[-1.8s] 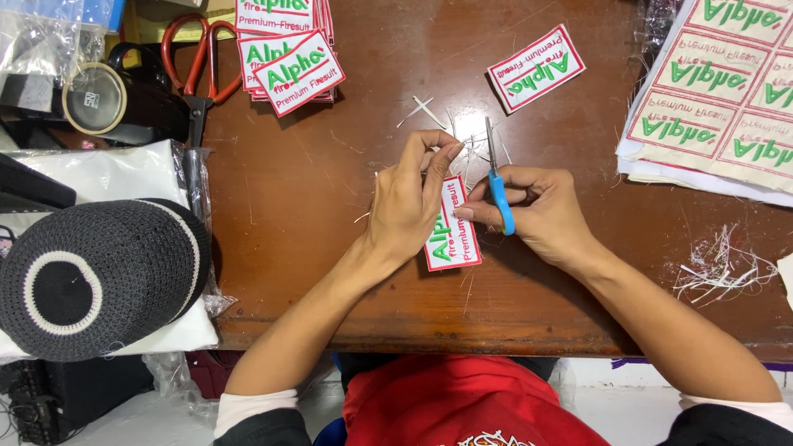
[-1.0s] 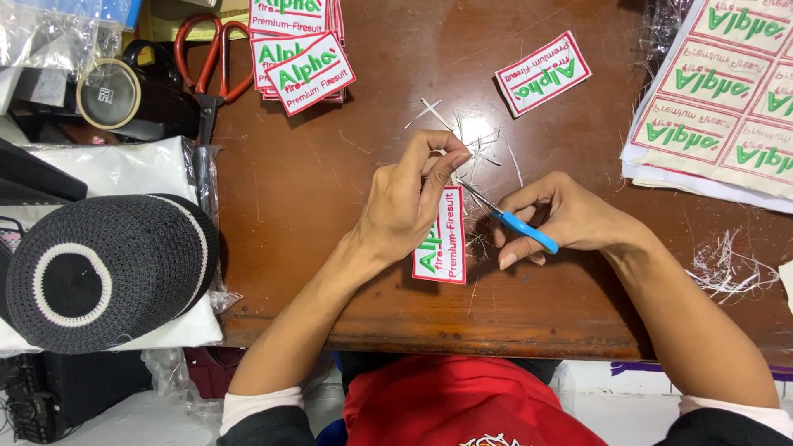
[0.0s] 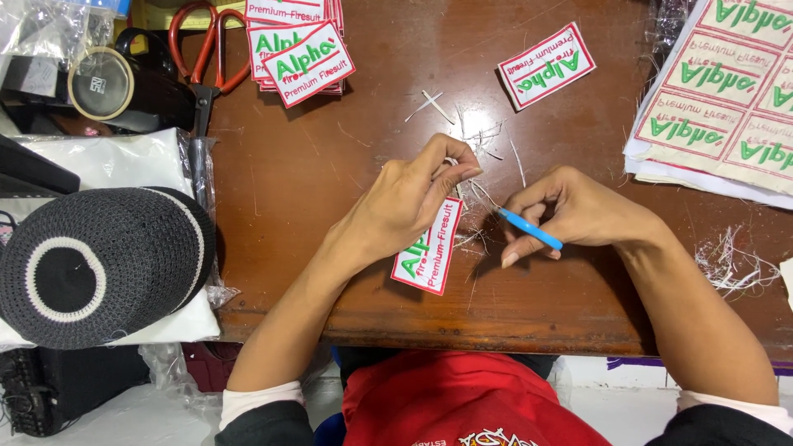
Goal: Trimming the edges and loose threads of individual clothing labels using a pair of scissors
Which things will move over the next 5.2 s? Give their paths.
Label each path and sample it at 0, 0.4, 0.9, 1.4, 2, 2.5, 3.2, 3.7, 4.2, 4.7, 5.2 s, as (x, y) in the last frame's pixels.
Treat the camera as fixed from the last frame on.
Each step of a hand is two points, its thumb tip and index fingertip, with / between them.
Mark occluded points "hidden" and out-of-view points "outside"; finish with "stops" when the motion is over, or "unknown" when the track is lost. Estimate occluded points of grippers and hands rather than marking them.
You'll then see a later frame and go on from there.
small blue-handled scissors: (507, 214) (544, 149) (562, 130) (516, 178) (560, 149) (565, 146) (568, 143) (556, 145) (569, 133) (557, 145) (510, 195)
white Alpha label with red border: (428, 244) (435, 230) (430, 210) (460, 203) (488, 176) (479, 152) (476, 180) (483, 168) (466, 139) (473, 134) (440, 103)
left hand: (462, 168)/(467, 166) (465, 159)/(466, 160) (444, 138)/(460, 112) (444, 139)/(451, 102) (490, 180)/(499, 174) (481, 180)/(493, 180) (484, 163)/(469, 108) (492, 168)/(480, 129) (465, 141)/(455, 127) (492, 167)/(480, 137) (461, 144)/(449, 120)
right hand: (509, 270)/(508, 250) (505, 186)/(513, 175) (512, 159)/(526, 153) (479, 204)/(491, 183) (511, 169)/(527, 143) (512, 163)/(529, 141) (507, 164)/(522, 144) (502, 173)/(515, 155) (511, 154)/(522, 146) (504, 170)/(520, 155) (482, 241)/(491, 229)

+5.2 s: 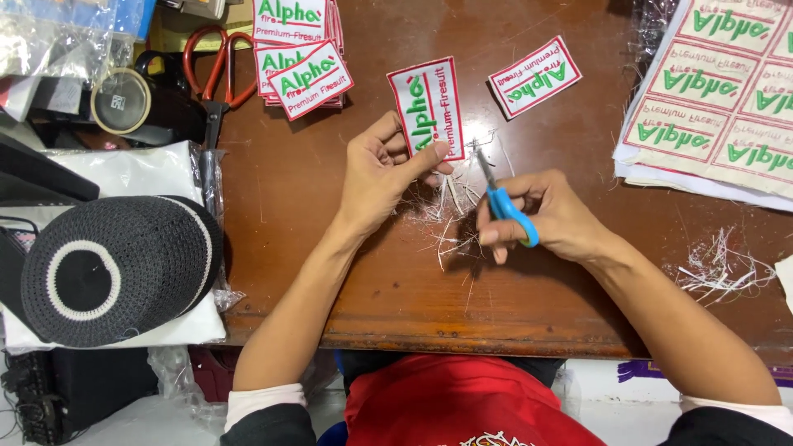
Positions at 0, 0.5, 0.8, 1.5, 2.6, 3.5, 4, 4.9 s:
small blue-handled scissors: (497, 196) (491, 203) (493, 201) (489, 196) (501, 196) (489, 205) (488, 204) (478, 207)
white Alpha label with red border: (428, 111) (420, 121) (426, 129) (416, 112) (444, 116) (441, 117) (443, 122) (425, 108)
left hand: (449, 148)/(437, 127) (442, 148)/(423, 113) (442, 151)/(427, 118) (450, 151)/(427, 125) (451, 149)/(435, 122) (444, 145)/(429, 121) (444, 148)/(431, 120) (436, 145)/(422, 124)
right hand: (471, 240)/(480, 229) (477, 244)/(482, 243) (481, 236)/(481, 240) (474, 233)/(469, 231) (475, 234)/(483, 226) (473, 245)/(486, 245) (473, 244)/(484, 244) (459, 249)/(467, 239)

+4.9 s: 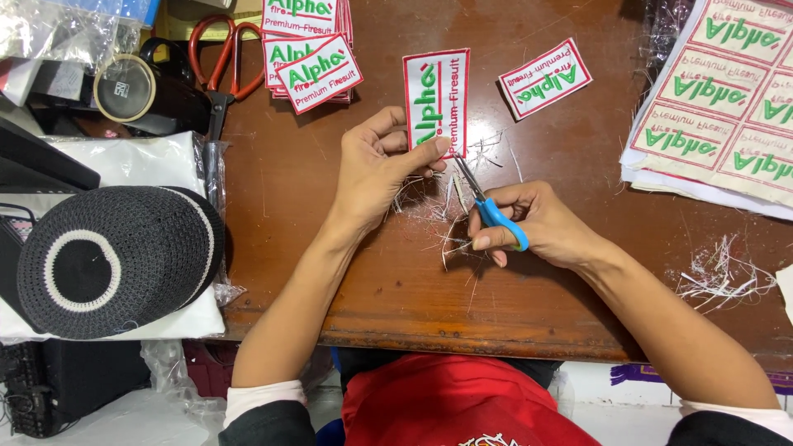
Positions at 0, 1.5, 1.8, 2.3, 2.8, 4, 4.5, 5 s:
small blue-handled scissors: (487, 207) (489, 205) (487, 207) (484, 208) (487, 206) (487, 205) (505, 194) (500, 198)
right hand: (467, 249)/(475, 239) (473, 249)/(478, 239) (466, 250)/(468, 234) (459, 245)/(462, 219) (470, 249)/(473, 230) (470, 248)/(475, 234) (484, 235)/(489, 228) (474, 229)/(486, 215)

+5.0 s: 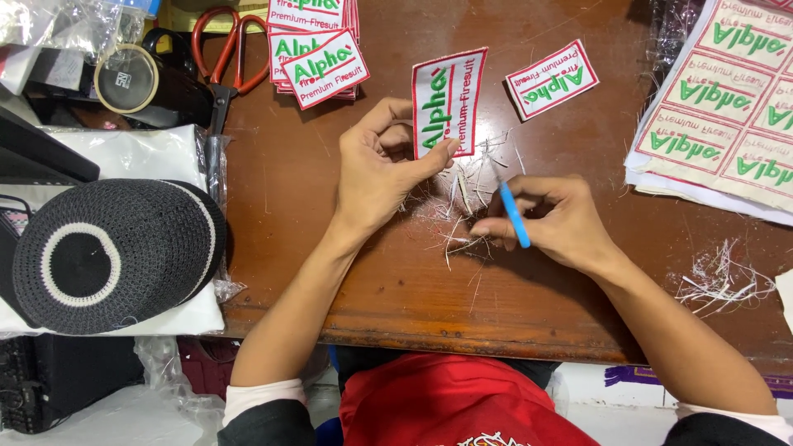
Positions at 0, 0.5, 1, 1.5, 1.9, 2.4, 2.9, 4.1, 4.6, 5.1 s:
small blue-handled scissors: (507, 198) (527, 207) (509, 215) (553, 173) (519, 193) (517, 195) (566, 172) (556, 167) (556, 171) (563, 166)
white Alpha label with red border: (447, 104) (483, 143) (484, 145) (476, 136) (483, 137) (485, 137) (482, 132) (529, 120) (525, 124) (535, 116)
left hand: (458, 145)/(438, 112) (478, 175)/(470, 151) (484, 186)/(474, 157) (478, 176)/(468, 147) (485, 177)/(473, 146) (492, 179)/(478, 151) (486, 171)/(474, 148) (510, 179)/(515, 167) (507, 177)/(509, 171) (506, 181)/(507, 175)
right hand: (480, 229)/(492, 215) (497, 192)/(513, 179) (503, 199)/(505, 187) (521, 170)/(542, 156) (498, 188)/(514, 171) (497, 189)/(515, 171) (522, 166)/(549, 147) (515, 169)/(534, 158) (514, 170)/(531, 163) (518, 166)/(538, 157)

